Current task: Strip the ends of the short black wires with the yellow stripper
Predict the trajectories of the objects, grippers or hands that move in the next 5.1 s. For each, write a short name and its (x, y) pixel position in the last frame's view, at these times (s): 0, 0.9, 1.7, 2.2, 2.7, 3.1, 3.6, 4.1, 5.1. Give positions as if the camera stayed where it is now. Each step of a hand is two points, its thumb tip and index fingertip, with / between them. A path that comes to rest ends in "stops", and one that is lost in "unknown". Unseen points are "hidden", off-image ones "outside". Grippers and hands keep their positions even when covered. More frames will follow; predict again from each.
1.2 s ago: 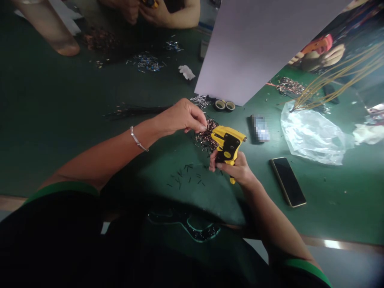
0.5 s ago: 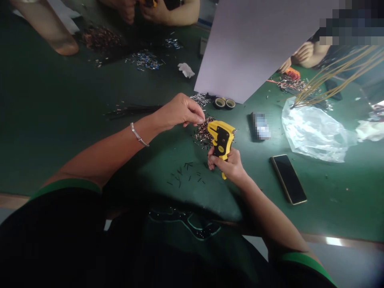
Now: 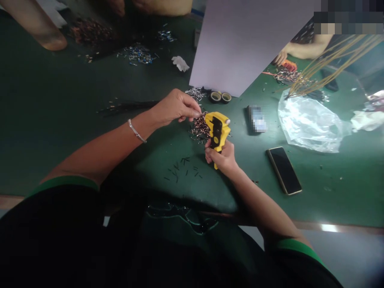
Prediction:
yellow and black wire stripper: (218, 132) (235, 131) (240, 130) (229, 133) (224, 136) (224, 135) (229, 134) (227, 134) (224, 135)
short black wire: (202, 114) (202, 123) hidden hidden (207, 127) (209, 128) hidden hidden hidden
left hand: (200, 115)/(199, 115) (199, 122)/(201, 126) unknown
right hand: (204, 150)/(207, 146) (217, 147)/(216, 139) (218, 148)/(222, 141) (212, 150)/(213, 141) (208, 152)/(207, 143) (207, 152)/(206, 143) (211, 150)/(210, 141) (209, 151)/(209, 143) (205, 149)/(208, 148)

